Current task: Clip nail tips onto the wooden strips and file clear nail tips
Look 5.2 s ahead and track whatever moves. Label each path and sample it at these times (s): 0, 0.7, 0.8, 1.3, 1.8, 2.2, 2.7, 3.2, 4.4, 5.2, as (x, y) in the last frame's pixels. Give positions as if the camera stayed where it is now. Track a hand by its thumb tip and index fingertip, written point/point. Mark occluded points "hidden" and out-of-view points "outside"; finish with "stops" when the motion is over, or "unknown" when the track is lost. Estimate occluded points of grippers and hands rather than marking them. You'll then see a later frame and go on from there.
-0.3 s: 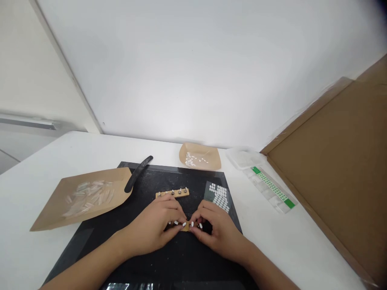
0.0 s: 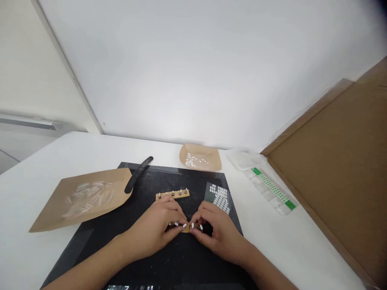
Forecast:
left hand: (184, 226)/(190, 230) (186, 226)/(189, 231) (186, 226)/(189, 231) (177, 230)/(182, 222) (178, 222)/(180, 229) (174, 221)/(176, 226) (175, 221)/(179, 227) (174, 220)/(177, 228) (175, 218)/(176, 223) (168, 219)/(166, 224)

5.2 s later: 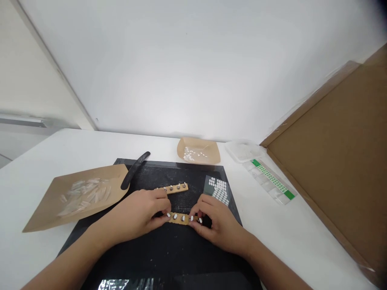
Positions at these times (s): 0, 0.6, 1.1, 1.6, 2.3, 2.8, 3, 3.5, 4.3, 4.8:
metal nail stand with white top: (168, 215) (168, 214) (168, 214) (167, 215) (167, 215) (167, 215) (167, 214) (167, 215) (174, 213) (186, 233)
left hand: (166, 214)/(164, 219) (167, 213)/(165, 220) (166, 212)/(164, 216) (166, 215)/(168, 221) (165, 215)/(167, 222) (166, 213)/(166, 221) (166, 211)/(166, 222) (167, 218)/(166, 222) (177, 211)/(178, 216) (190, 231)/(196, 231)
right hand: (193, 223)/(192, 220) (193, 223)/(192, 220) (193, 223)/(192, 219) (193, 222)/(193, 219) (194, 222)/(192, 219) (193, 222)/(193, 219) (193, 222)/(193, 219) (194, 229)/(192, 206) (195, 229)/(197, 209) (200, 252)/(189, 222)

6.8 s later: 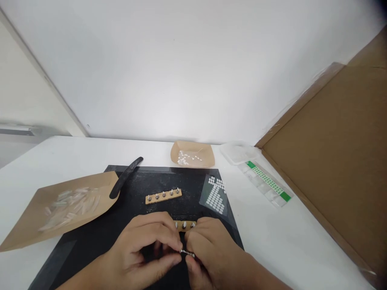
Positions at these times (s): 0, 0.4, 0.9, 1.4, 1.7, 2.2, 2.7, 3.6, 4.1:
metal nail stand with white top: (187, 253) (185, 255) (179, 240) (181, 238) (182, 239) (179, 235) (178, 234) (181, 233) (177, 238)
left hand: (175, 254)/(182, 250) (175, 253)/(176, 257) (179, 250)/(182, 240) (176, 232)/(187, 231) (175, 231)/(189, 228) (172, 226)/(184, 226) (171, 227)/(179, 229) (173, 230)/(184, 229) (171, 233)/(179, 237)
right hand: (187, 256)/(189, 262) (184, 258)/(190, 266) (180, 242)/(188, 246) (177, 254)/(180, 242) (179, 254)/(183, 248) (174, 244)/(184, 243) (175, 239)/(180, 237) (179, 240)/(187, 246) (175, 242)/(187, 248)

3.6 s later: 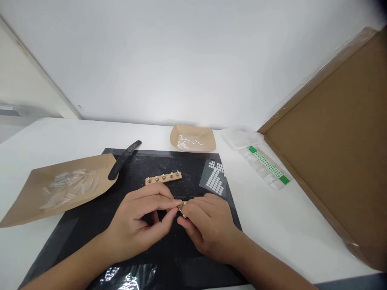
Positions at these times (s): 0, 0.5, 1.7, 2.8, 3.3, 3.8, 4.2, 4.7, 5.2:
metal nail stand with white top: (181, 212) (178, 216) (181, 214) (182, 218) (194, 200) (205, 186) (199, 187) (194, 193) (181, 218)
left hand: (174, 208)/(184, 208) (171, 212)/(179, 215) (176, 221)/(182, 216) (179, 215)/(181, 223) (172, 185)/(170, 188) (189, 130)/(186, 128) (184, 124)/(183, 121) (186, 201)/(196, 181) (177, 239)/(188, 216)
right hand: (180, 218)/(187, 224) (176, 220)/(187, 225) (183, 216)/(176, 212) (185, 215)/(177, 214) (196, 201)/(186, 200) (207, 189)/(197, 187) (200, 189)/(192, 188) (196, 197)/(186, 190) (181, 224)/(175, 217)

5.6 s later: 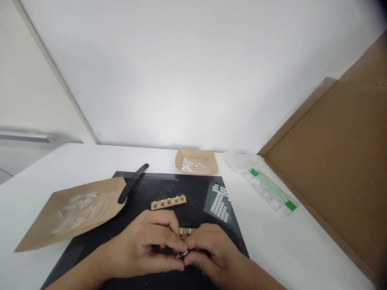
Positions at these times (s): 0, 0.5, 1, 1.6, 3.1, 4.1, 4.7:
metal nail stand with white top: (182, 255) (166, 245) (161, 228) (163, 232) stops
metal nail stand with white top: (172, 232) (172, 232) (172, 232) (172, 232) (172, 231) (193, 221) (191, 229)
left hand: (181, 269)/(189, 255) (167, 246)/(171, 250) (161, 229)/(162, 232) (160, 236)/(162, 235) (162, 238)/(164, 235) (170, 238)/(176, 230) (168, 239)/(188, 232)
right hand: (182, 262)/(179, 260) (190, 249)/(190, 209) (190, 244)/(182, 218) (189, 243)/(181, 224) (171, 234)/(177, 232) (192, 220)/(191, 222) (186, 233)/(185, 238)

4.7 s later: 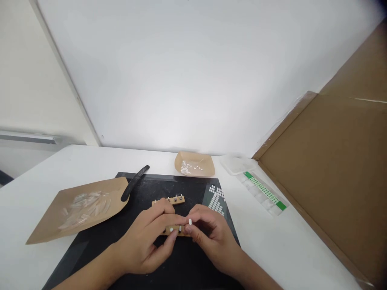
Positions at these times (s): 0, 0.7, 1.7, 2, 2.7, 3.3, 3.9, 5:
metal nail stand with white top: (190, 222) (185, 231) (183, 238) (184, 236) (186, 230) (187, 228) (183, 228) (183, 232)
left hand: (169, 231)/(187, 223) (174, 229)/(188, 229) (175, 235)/(178, 239) (176, 236)/(179, 237) (175, 227)/(184, 228) (176, 226)/(184, 228) (173, 228)/(181, 232) (178, 236)/(184, 234)
right hand: (185, 225)/(184, 230) (186, 229)/(185, 241) (180, 245)/(184, 248) (182, 241)/(182, 249) (187, 235)/(185, 238) (187, 231)/(187, 242) (185, 230)/(183, 245) (184, 229)/(179, 245)

